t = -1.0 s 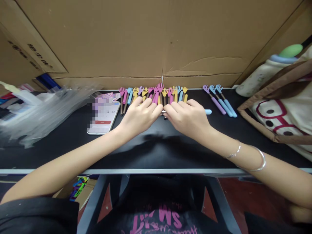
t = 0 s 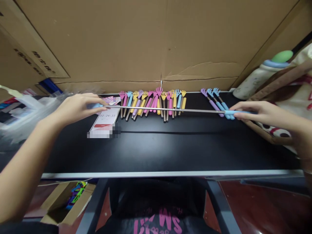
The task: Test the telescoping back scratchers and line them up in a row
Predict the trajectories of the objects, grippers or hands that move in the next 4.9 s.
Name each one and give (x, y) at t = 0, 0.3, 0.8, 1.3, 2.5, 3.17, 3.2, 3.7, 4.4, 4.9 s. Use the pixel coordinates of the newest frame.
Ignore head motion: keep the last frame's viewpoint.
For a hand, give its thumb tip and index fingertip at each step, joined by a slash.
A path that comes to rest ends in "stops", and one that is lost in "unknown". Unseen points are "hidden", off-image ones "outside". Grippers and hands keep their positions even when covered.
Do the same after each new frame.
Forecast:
blue telescoping back scratcher: (167, 109) (169, 100) (165, 103) (169, 113) (164, 111) (160, 109) (157, 109) (157, 100) (160, 103) (164, 109)
left hand: (107, 108)/(106, 106) (92, 104)/(93, 94) (102, 104)/(104, 102) (141, 110)/(142, 108) (151, 112)/(146, 110) (79, 107)/(77, 107) (75, 106)/(74, 106) (64, 92)/(57, 86) (86, 88)/(102, 85) (120, 96)/(122, 84)
right hand: (234, 117)/(229, 114) (257, 95)/(253, 99) (224, 106)/(223, 104) (176, 114)/(175, 113) (196, 112)/(193, 111) (238, 119)/(236, 115) (241, 119)/(238, 115) (257, 96)/(258, 97) (225, 98)/(218, 88) (209, 105)/(204, 96)

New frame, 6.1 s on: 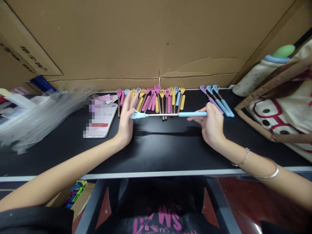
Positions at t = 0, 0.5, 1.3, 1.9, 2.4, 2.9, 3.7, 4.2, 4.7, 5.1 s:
blue telescoping back scratcher: (169, 115) (163, 118) (167, 115) (168, 120) (168, 124) (167, 127) stops
left hand: (135, 106)/(133, 88) (142, 115)/(138, 90) (150, 115)/(153, 114) (148, 123)/(151, 118) (146, 129)/(150, 121) (148, 131)/(150, 124) stops
right hand: (208, 100)/(203, 111) (192, 104)/(186, 116) (188, 115)/(189, 113) (183, 126)/(183, 123) (184, 127)/(183, 124) (183, 128)/(182, 126) (184, 128)/(183, 127) (187, 129)/(184, 126) stops

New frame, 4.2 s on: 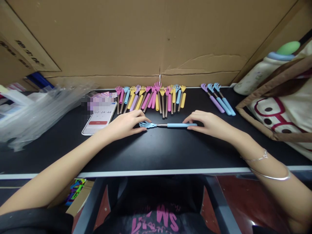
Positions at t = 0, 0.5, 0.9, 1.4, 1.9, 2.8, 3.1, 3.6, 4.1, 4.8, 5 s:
blue telescoping back scratcher: (168, 125) (168, 126) (168, 125) (168, 125) (168, 126) (168, 126) (168, 126) (169, 126) (173, 131) (215, 122) (216, 116)
left hand: (147, 128)/(149, 123) (146, 128)/(149, 123) (145, 129)/(148, 123) (146, 128)/(148, 123) (146, 128)/(148, 123) (146, 128)/(148, 123) (147, 129)/(148, 123) (147, 129)/(149, 123) (151, 137)/(155, 124) (149, 136)/(151, 125) (149, 136)/(152, 125)
right hand: (188, 127)/(185, 124) (187, 127)/(185, 125) (188, 127)/(185, 125) (188, 127)/(185, 125) (187, 127)/(185, 126) (188, 127)/(186, 126) (188, 127)/(185, 126) (184, 126)/(181, 126) (181, 134)/(175, 131) (221, 127)/(218, 123) (219, 120)/(220, 117)

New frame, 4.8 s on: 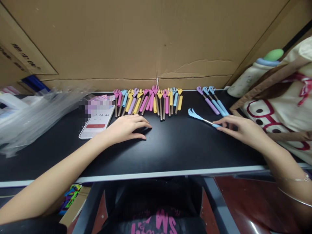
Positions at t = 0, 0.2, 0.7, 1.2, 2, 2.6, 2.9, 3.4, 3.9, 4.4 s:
blue telescoping back scratcher: (211, 124) (211, 117) (204, 105) (202, 99) stops
left hand: (147, 138)/(150, 127) (148, 138)/(150, 127) (148, 136)/(150, 127) (148, 136)/(150, 128) (148, 133)/(150, 128) (146, 132)/(150, 128) stops
right hand: (216, 128)/(213, 124) (214, 121)/(215, 119) (205, 107)/(205, 104) (201, 101)/(202, 98) (200, 100)/(202, 99) (202, 98)/(203, 100) (203, 99)/(203, 99) (191, 110)/(190, 109) (188, 115)/(188, 112) (188, 115)/(188, 112)

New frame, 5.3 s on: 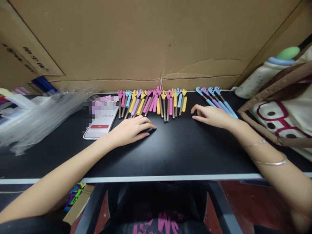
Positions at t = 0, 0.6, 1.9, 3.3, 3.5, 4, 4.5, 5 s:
yellow-claw metal back scratcher rod: (182, 102) (182, 102) (187, 104) (188, 149) (174, 142) (165, 136) (161, 131) (161, 129)
yellow handle sleeve: (185, 104) (185, 104) (190, 107) (186, 144) (173, 138) (169, 133) (187, 126) (190, 126)
right hand: (192, 117)/(192, 114) (192, 115)/(192, 113) (186, 100)/(187, 98) (185, 147)/(183, 144) (175, 143)/(172, 140) (165, 137)/(164, 134) (185, 127)/(184, 127) (184, 132)/(184, 131)

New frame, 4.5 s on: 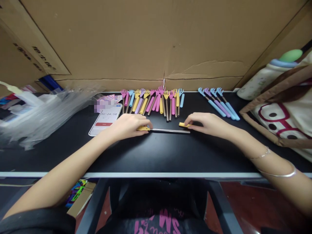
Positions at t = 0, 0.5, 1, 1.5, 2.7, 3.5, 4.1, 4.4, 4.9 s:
yellow-claw metal back scratcher rod: (163, 131) (164, 128) (163, 127) (160, 124) (156, 126) (155, 116) stops
yellow handle sleeve: (189, 125) (192, 126) (191, 125) (192, 123) (196, 118) (189, 105) (189, 116) stops
left hand: (147, 130)/(148, 129) (149, 127)/(149, 126) (151, 126)/(150, 125) (152, 123)/(153, 121) (150, 127)/(148, 123) (148, 116)/(146, 115) stops
right hand: (187, 126)/(186, 127) (186, 131)/(186, 131) (185, 129)/(186, 128) (190, 122)/(189, 120) (194, 121)/(194, 117) (189, 107)/(185, 104) (187, 119)/(186, 116) (187, 122)/(189, 118) (187, 121)/(189, 117)

